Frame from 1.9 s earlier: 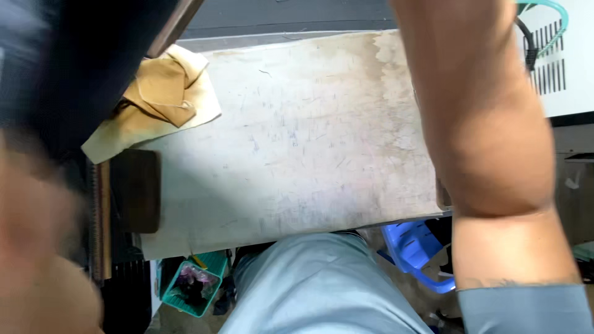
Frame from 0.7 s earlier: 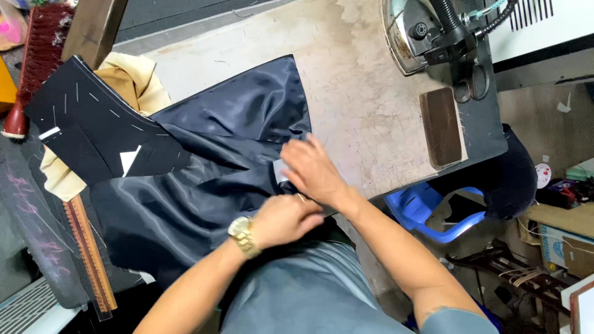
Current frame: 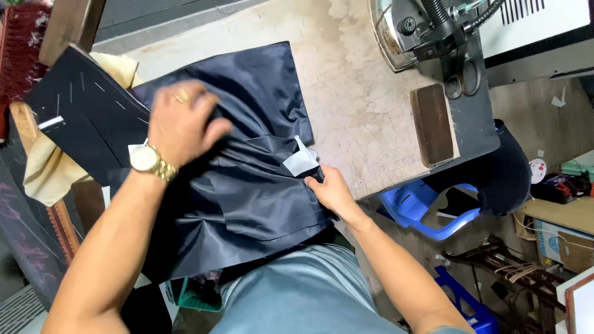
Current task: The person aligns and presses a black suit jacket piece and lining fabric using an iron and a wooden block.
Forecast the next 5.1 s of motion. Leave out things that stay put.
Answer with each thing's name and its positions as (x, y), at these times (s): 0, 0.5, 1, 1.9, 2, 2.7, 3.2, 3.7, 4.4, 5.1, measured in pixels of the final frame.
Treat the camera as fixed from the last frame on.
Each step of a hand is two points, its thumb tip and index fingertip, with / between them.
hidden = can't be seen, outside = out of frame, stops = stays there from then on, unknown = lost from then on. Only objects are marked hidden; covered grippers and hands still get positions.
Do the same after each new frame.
black suit jacket piece with satin lining: (200, 162) (221, 158) (230, 147) (223, 142) (220, 145) (224, 138) (241, 144) (240, 142) (229, 138) (230, 132)
left hand: (211, 111)/(198, 94) (268, 156)/(242, 161) (252, 82)/(252, 48) (289, 199)/(285, 172) (285, 200)/(276, 188) (259, 122)/(268, 104) (279, 54)/(273, 44) (278, 43)/(269, 44) (256, 47)/(239, 52) (279, 37)/(271, 32)
right hand: (307, 179)/(310, 182) (318, 150)/(327, 140) (316, 166)/(312, 155) (326, 166)/(332, 148) (323, 172)/(331, 149) (305, 157)/(302, 147) (318, 161)/(315, 154) (323, 142)/(319, 137) (313, 134)/(317, 134) (316, 139)/(315, 137)

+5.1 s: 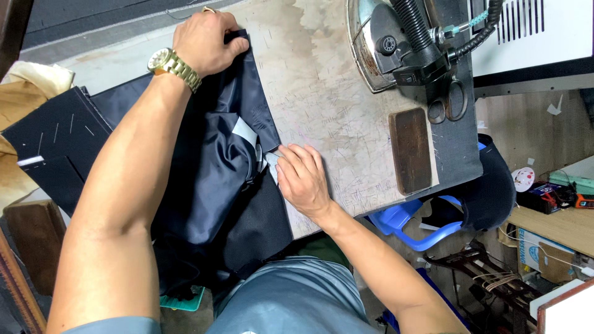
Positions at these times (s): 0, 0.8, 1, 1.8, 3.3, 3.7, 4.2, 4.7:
black suit jacket piece with satin lining: (181, 153) (179, 147) (180, 148) (166, 150) (172, 163) (168, 160) stops
left hand: (243, 42)/(235, 35) (242, 50)/(224, 42) (234, 45)/(215, 39) (257, 132)/(257, 124) (258, 141)/(250, 136) (245, 165)/(239, 152) (245, 154)/(252, 134) (260, 160)/(258, 154)
right hand: (277, 165)/(277, 161) (267, 163)/(261, 152) (269, 167)/(261, 154) (272, 158)/(272, 151) (274, 149)/(272, 143) (276, 176)/(272, 160) (275, 146)/(280, 137) (274, 142)/(279, 136)

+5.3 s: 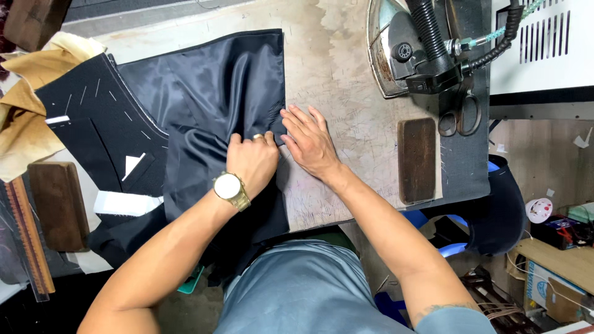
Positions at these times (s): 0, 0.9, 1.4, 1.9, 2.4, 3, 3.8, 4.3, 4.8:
steam iron with black handle: (410, 49) (410, 49) (410, 49) (366, 107) (305, 149) (324, 150) (364, 114) stops
left hand: (269, 142)/(269, 133) (268, 138)/(266, 109) (269, 138)/(263, 113) (265, 130)/(258, 116) (265, 140)/(252, 107) (256, 145)/(243, 102) (270, 158)/(264, 139) (272, 156)/(269, 142) (273, 142)/(276, 132)
right hand: (281, 134)/(280, 119) (283, 142)/(281, 121) (409, 76)/(425, 42) (361, 72)/(364, 70) (284, 144)/(309, 135) (299, 141)/(324, 135) (279, 163)/(274, 151) (344, 117)/(347, 103) (285, 163)/(283, 154)

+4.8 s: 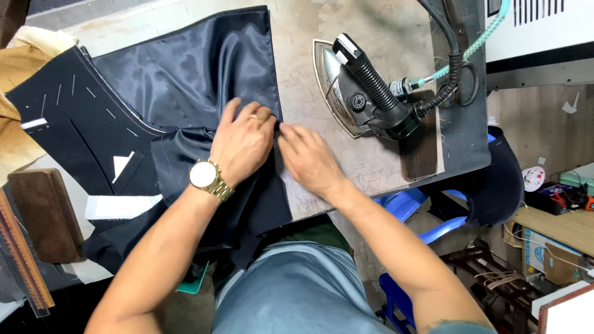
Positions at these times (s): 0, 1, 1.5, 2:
steam iron with black handle: (364, 93) (364, 93) (359, 94) (316, 142)
left hand: (271, 128)/(273, 117) (269, 128)/(275, 101) (267, 127)/(273, 99) (265, 129)/(259, 86)
right hand: (286, 148)/(282, 138) (280, 147)/(282, 140) (347, 69)/(355, 61) (299, 143)/(309, 116)

